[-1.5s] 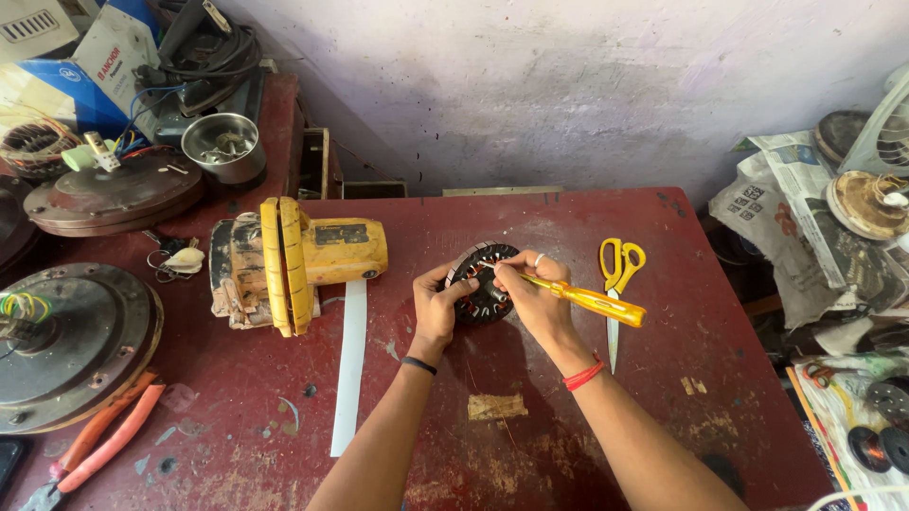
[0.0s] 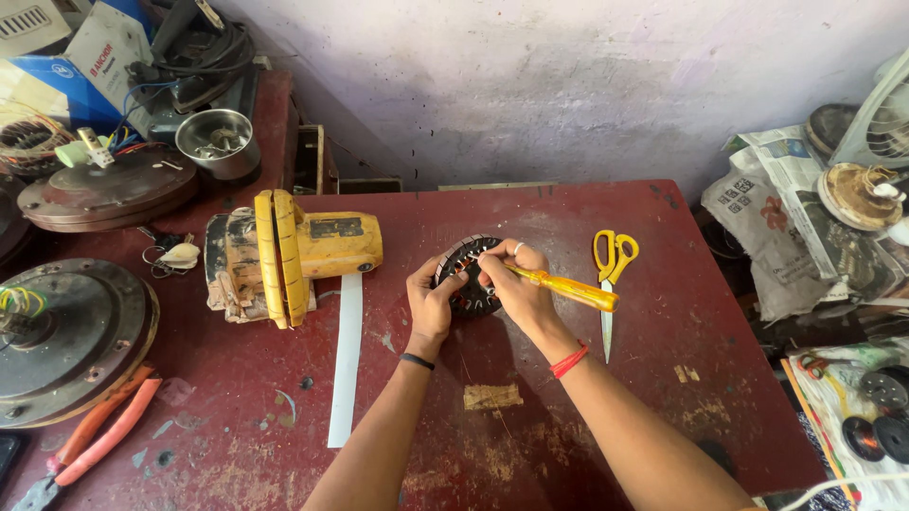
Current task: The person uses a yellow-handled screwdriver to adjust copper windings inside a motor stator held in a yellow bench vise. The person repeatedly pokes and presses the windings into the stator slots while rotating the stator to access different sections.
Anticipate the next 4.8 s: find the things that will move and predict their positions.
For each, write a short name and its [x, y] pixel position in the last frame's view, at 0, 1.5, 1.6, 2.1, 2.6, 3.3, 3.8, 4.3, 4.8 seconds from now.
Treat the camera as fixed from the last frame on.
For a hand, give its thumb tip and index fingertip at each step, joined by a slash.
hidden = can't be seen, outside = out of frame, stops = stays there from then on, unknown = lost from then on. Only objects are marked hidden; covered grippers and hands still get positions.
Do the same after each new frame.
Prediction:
yellow-handled screwdriver: [547, 280] [549, 271] [548, 264] [539, 271] [541, 283] [560, 276] [573, 269] [560, 260] [545, 209]
right hand: [483, 259]/[481, 264] [481, 256]/[481, 264] [481, 254]/[481, 263] [474, 258]/[476, 270] [476, 261]/[474, 264] [495, 254]/[495, 260] [504, 264]/[500, 257] [495, 258]/[493, 253] [489, 241]/[494, 250]

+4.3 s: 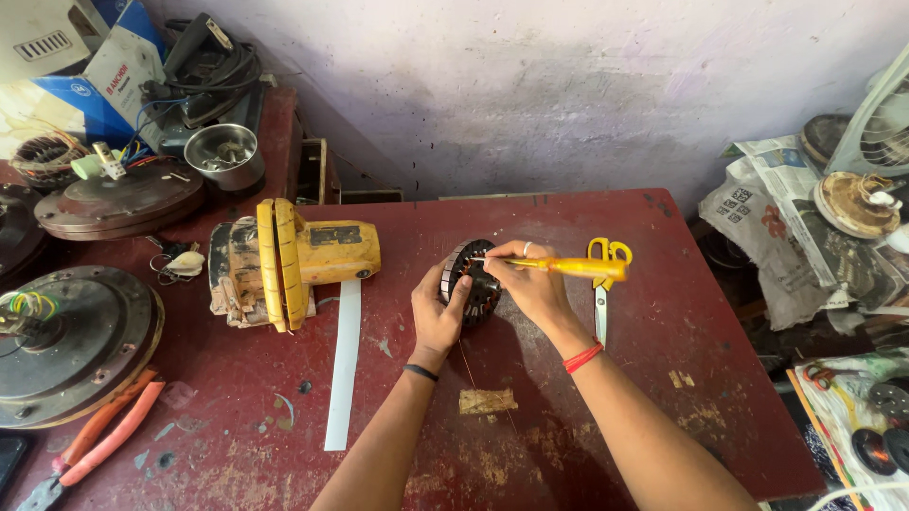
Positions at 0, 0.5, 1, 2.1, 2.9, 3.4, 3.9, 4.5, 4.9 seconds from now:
yellow-handled screwdriver: [551, 264] [536, 214] [547, 251] [532, 302] [548, 301] [534, 215] [507, 198] [548, 291] [523, 199]
right hand: [488, 262]/[486, 257] [481, 246]/[487, 255] [485, 256]/[489, 264] [476, 272]/[478, 267] [486, 272]/[486, 273] [481, 245]/[486, 257] [473, 248]/[479, 256] [483, 269]/[480, 269] [474, 249]/[479, 257]

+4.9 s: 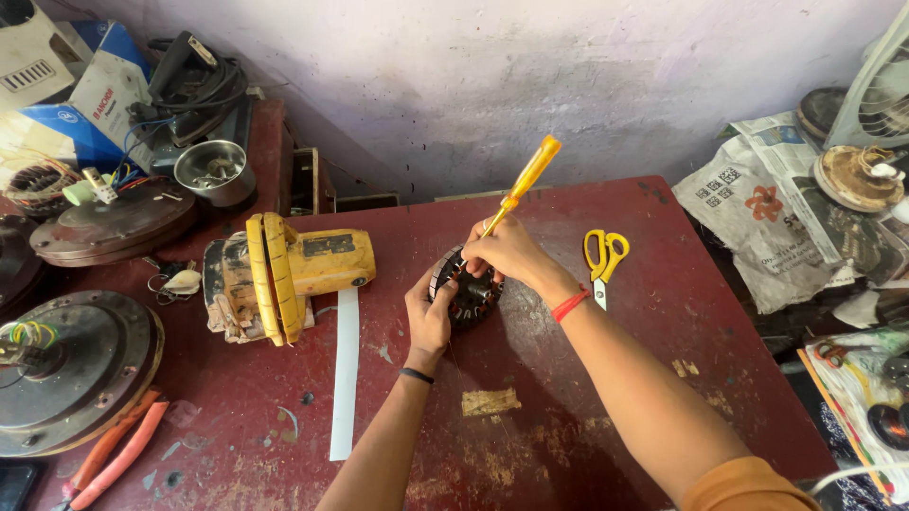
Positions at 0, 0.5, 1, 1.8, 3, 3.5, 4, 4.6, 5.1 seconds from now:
round black motor stator with copper windings: [466, 285] [463, 286] [472, 279] [467, 282] [468, 283] [463, 287] [451, 291] stops
yellow-handled screwdriver: [513, 199] [540, 281] [572, 310] [520, 233] [538, 290] [543, 311] [566, 307] [505, 285] [502, 266]
left hand: [452, 284]/[452, 261] [455, 281]/[454, 262] [470, 277]/[448, 261] [464, 279]/[451, 263] [461, 278]/[452, 266] [447, 278]/[442, 268] [418, 279]/[419, 263] [426, 279]/[430, 271] [428, 280]/[431, 271]
right hand: [467, 251]/[472, 259] [471, 270]/[472, 269] [500, 280]/[499, 274] [469, 261]/[476, 268] [469, 272]/[471, 278] [468, 282]/[470, 282] [497, 285]/[491, 279] [451, 280]/[449, 272] [447, 272]/[448, 274]

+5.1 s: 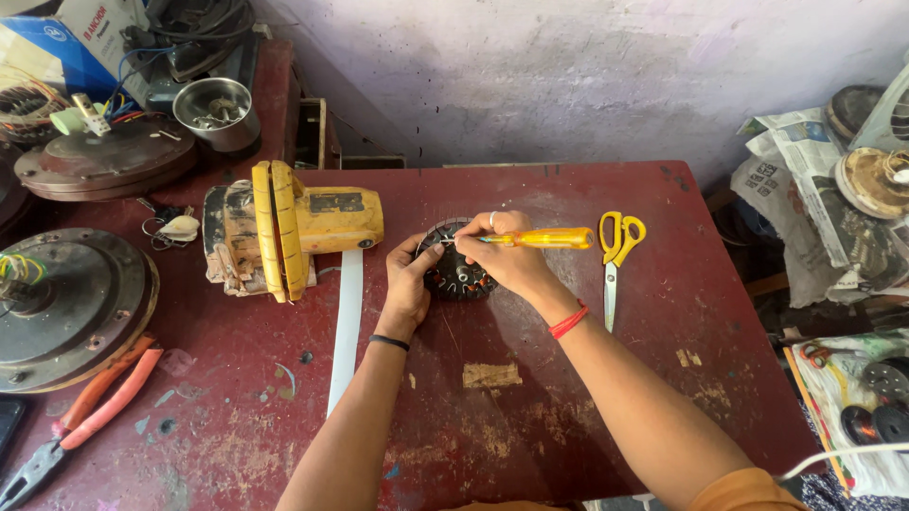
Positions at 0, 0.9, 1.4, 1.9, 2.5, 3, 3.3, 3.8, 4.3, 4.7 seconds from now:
round black motor stator with copper windings: [457, 260] [454, 261] [459, 261] [459, 261] [457, 263] [459, 266] [473, 262] [481, 251] stops
yellow-handled screwdriver: [518, 238] [510, 245] [524, 248] [518, 244] [503, 273] [509, 269] [559, 265] [562, 265] [550, 260] [549, 253]
left hand: [438, 248]/[441, 238] [435, 249]/[438, 238] [440, 249]/[442, 239] [439, 250]/[442, 240] [439, 251]/[444, 240] [443, 253]/[451, 245] [464, 256]/[459, 247] [484, 271]/[461, 232] [475, 276]/[459, 232] [472, 279]/[460, 229]
right hand: [461, 240]/[462, 243] [452, 244]/[456, 246] [460, 245]/[460, 244] [458, 247]/[458, 245] [450, 256]/[450, 245] [457, 254]/[459, 247] [494, 247]/[490, 245] [496, 252]/[495, 249] [490, 245]/[489, 237] [490, 249]/[484, 239]

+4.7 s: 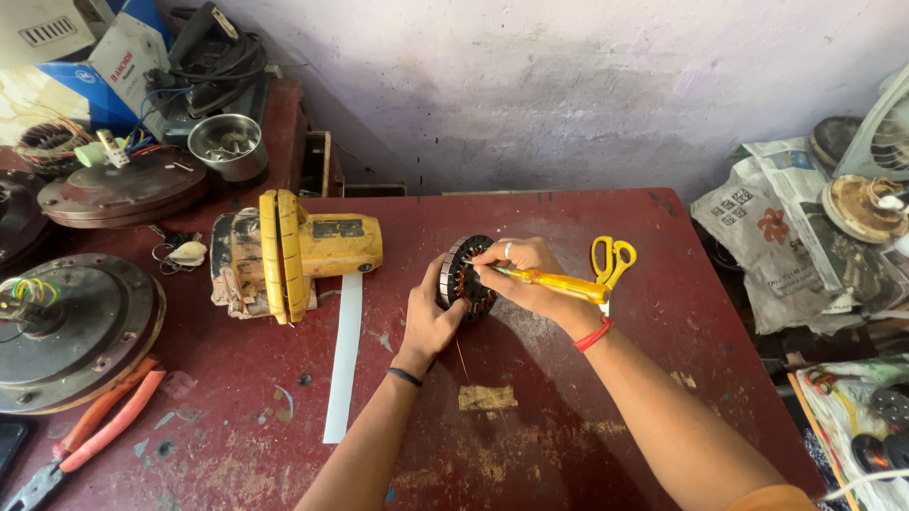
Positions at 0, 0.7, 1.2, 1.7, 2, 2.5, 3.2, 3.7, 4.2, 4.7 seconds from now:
round black motor stator with copper windings: [469, 277] [471, 275] [472, 270] [473, 273] [473, 274] [475, 316] [485, 364] [478, 344] [474, 320] [475, 323]
yellow-handled screwdriver: [538, 277] [537, 270] [547, 261] [547, 260] [548, 267] [571, 310] [529, 279] [608, 319] [557, 361] [563, 337]
left hand: [464, 302]/[453, 253] [462, 300]/[457, 254] [465, 294]/[459, 254] [465, 296]/[463, 262] [465, 299]/[457, 255] [456, 301]/[460, 307] [478, 336]/[486, 299] [473, 327]/[469, 307] [467, 304]/[468, 290] [472, 306]/[470, 296]
right hand: [481, 273]/[475, 263] [481, 263]/[481, 254] [488, 247]/[485, 251] [488, 251]/[490, 268] [490, 254]/[492, 272] [515, 285]/[514, 316] [497, 296]/[498, 323] [553, 297]/[529, 316] [506, 316]/[508, 303] [498, 316]/[496, 307]

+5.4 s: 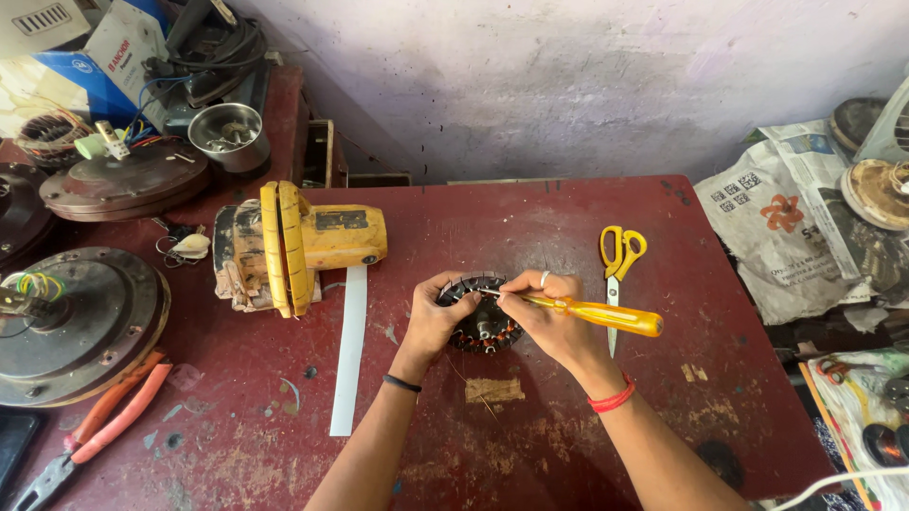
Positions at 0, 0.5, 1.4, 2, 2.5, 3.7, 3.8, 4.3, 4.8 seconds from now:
round black motor stator with copper windings: [479, 312] [481, 313] [486, 312] [494, 313] stops
yellow-handled screwdriver: [571, 307] [568, 312] [567, 331] [577, 314] [596, 255] [568, 315] [568, 318] [571, 295] [586, 260]
left hand: [477, 295]/[477, 286] [479, 297]/[479, 286] [490, 292]/[490, 282] [500, 294]/[490, 284] [506, 293]/[495, 282] [502, 284]/[491, 274] [503, 286]/[492, 278] [500, 289]/[493, 281] [497, 292]/[492, 289]
right hand: [503, 299]/[504, 298] [500, 299]/[500, 303] [507, 300]/[505, 303] [514, 290]/[512, 293] [529, 266]/[530, 280] [514, 283]/[518, 287] [515, 285]/[517, 290] [515, 281]/[517, 295] [521, 275]/[529, 289]

